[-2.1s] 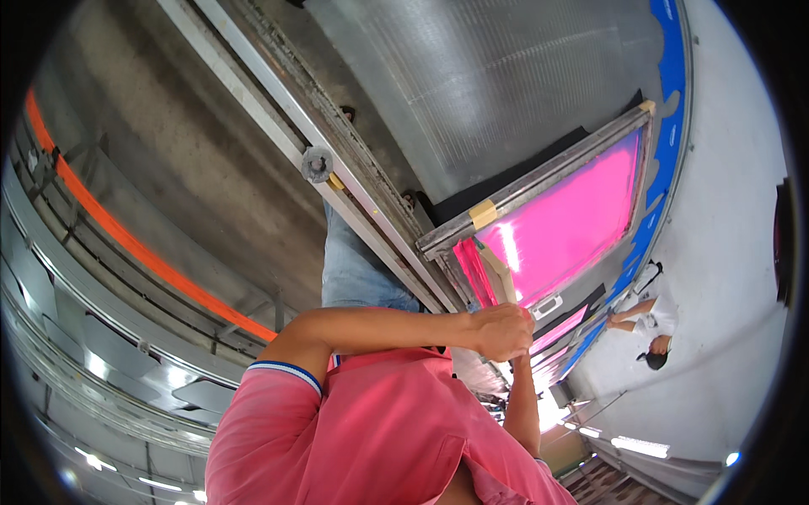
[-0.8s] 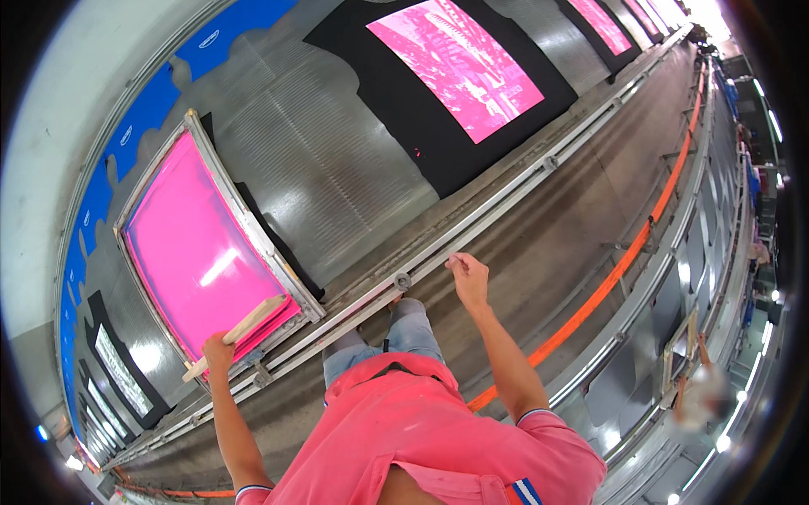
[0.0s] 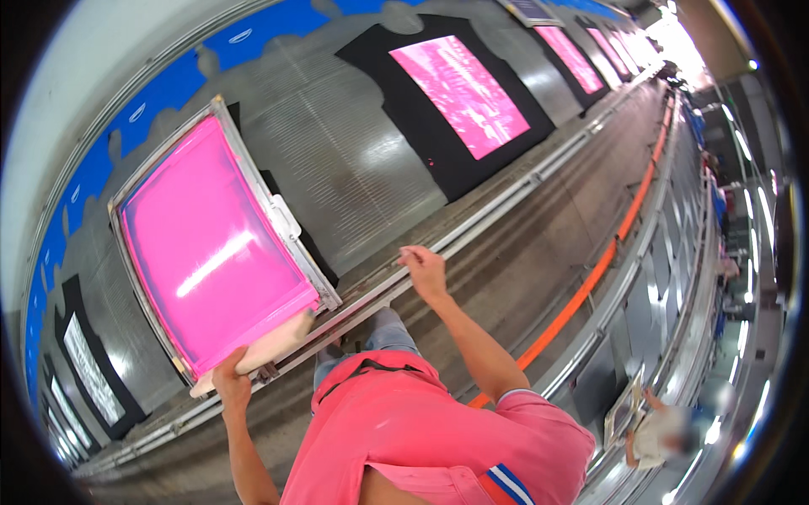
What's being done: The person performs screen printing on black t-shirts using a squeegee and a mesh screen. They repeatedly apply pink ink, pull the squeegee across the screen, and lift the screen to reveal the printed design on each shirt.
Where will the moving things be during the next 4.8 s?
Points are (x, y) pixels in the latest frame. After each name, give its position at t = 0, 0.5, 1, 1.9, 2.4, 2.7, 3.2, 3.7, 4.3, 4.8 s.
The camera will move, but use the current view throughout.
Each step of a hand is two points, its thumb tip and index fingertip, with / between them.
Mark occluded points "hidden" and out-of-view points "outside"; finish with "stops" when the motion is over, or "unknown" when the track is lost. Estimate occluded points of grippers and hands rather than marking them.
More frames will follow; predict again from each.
wooden squeegee: (259, 350) (168, 326) (126, 403) outside outside outside outside outside outside (176, 460)
metal-framed printing screen with pink ink: (209, 246) (209, 246) (209, 246) (209, 246) (172, 217) (158, 160) (158, 129) (156, 165) (220, 245) (220, 245)
left hand: (241, 367)/(240, 347) (186, 364)/(180, 349) (172, 413)/(150, 398) outside outside outside outside outside outside (178, 491)/(160, 468)
right hand: (408, 253)/(405, 249) (361, 285)/(359, 281) (333, 276)/(331, 275) (279, 338)/(289, 335) (204, 304)/(216, 312) (104, 222)/(120, 228) (71, 164)/(88, 165) (124, 253)/(135, 259) (293, 348)/(296, 351) (287, 204)/(293, 186)

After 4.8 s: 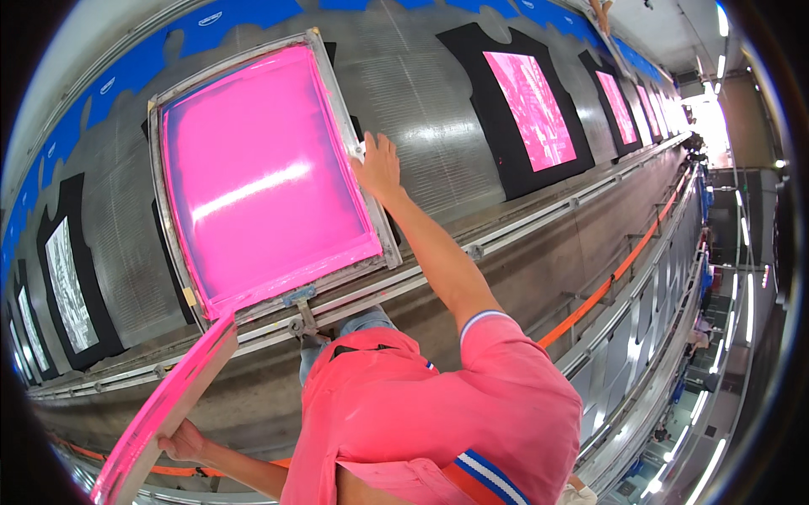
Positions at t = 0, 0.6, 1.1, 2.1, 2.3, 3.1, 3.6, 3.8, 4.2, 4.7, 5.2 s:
wooden squeegee: (164, 410) (95, 265) (270, 247) (282, 270) (285, 270) (284, 268) (242, 189) (232, 140) (226, 85) (235, 109) (263, 223)
left hand: (162, 447)/(142, 418) (151, 303)/(132, 283) (262, 253)/(266, 232) (293, 264)/(292, 259) (295, 264)/(294, 258) (275, 275)/(278, 263) (245, 182)/(248, 177) (228, 140)/(232, 134) (177, 115)/(180, 109) (179, 139)/(184, 125) (205, 257)/(206, 235)
right hand: (355, 157)/(365, 141) (361, 139)/(365, 141) (378, 139)/(380, 135) (379, 133)/(380, 134) (376, 134)/(378, 135) (368, 138)/(372, 139) (320, 156)/(319, 149) (308, 107)/(307, 103) (293, 58)/(292, 55) (300, 77)/(293, 75) (334, 197)/(326, 188)

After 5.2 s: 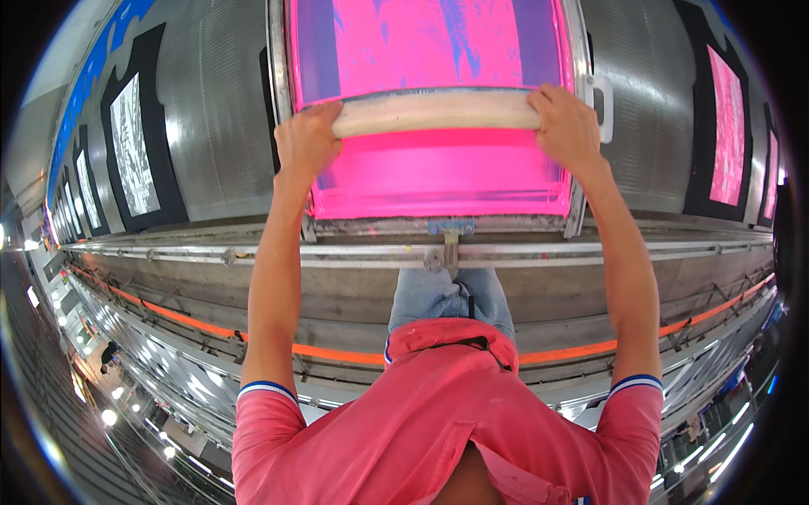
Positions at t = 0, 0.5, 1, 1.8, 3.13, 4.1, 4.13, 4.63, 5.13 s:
wooden squeegee: (436, 114) (439, 214) (445, 116) outside (434, 192) (436, 203) (436, 205) (437, 206) (437, 213)
left hand: (330, 133)/(340, 104) (350, 228)/(356, 208) (333, 125)/(346, 112) outside (416, 201)/(401, 181) (420, 214)/(428, 195) (420, 214)/(428, 195) (419, 217)/(428, 197) (426, 217)/(431, 206)
right hand: (544, 121)/(539, 106) (532, 224)/(525, 203) (562, 128)/(540, 108) outside (584, 98)/(599, 78) (593, 79)/(588, 75) stops

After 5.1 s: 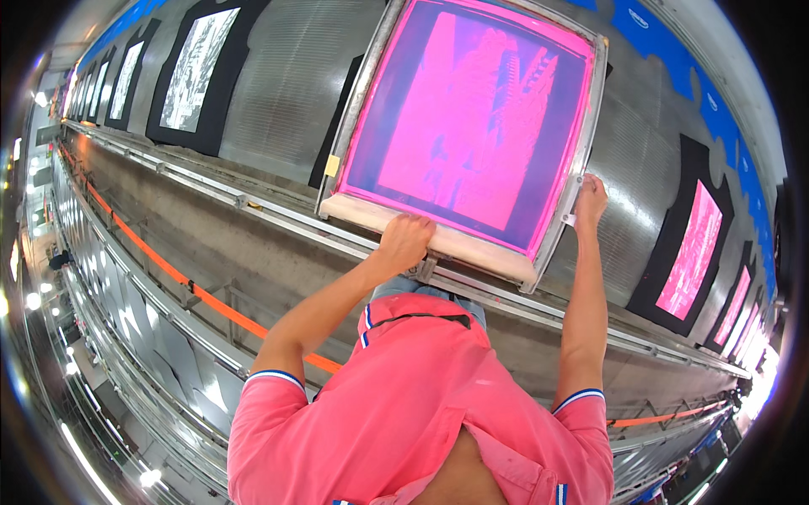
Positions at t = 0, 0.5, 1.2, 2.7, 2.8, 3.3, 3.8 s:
wooden squeegee: (429, 237) (439, 206) (494, 56) (436, 243) (435, 242) (424, 235) (306, 179)
metal-framed printing screen with pink ink: (470, 126) (473, 125) (480, 114) (471, 126) (468, 125) (461, 119) (321, 83)
left hand: (420, 237)/(426, 230) (419, 206)/(428, 203) (475, 54)/(482, 48) (428, 244)/(440, 223) (428, 246)/(440, 227) (422, 238)/(429, 227) (303, 183)/(306, 179)
right hand: (586, 180)/(583, 177) (587, 178)/(585, 175) (586, 193)/(583, 190) (593, 162)/(587, 170) (595, 160)/(591, 165) (612, 164)/(607, 167) (487, 84)/(496, 93)

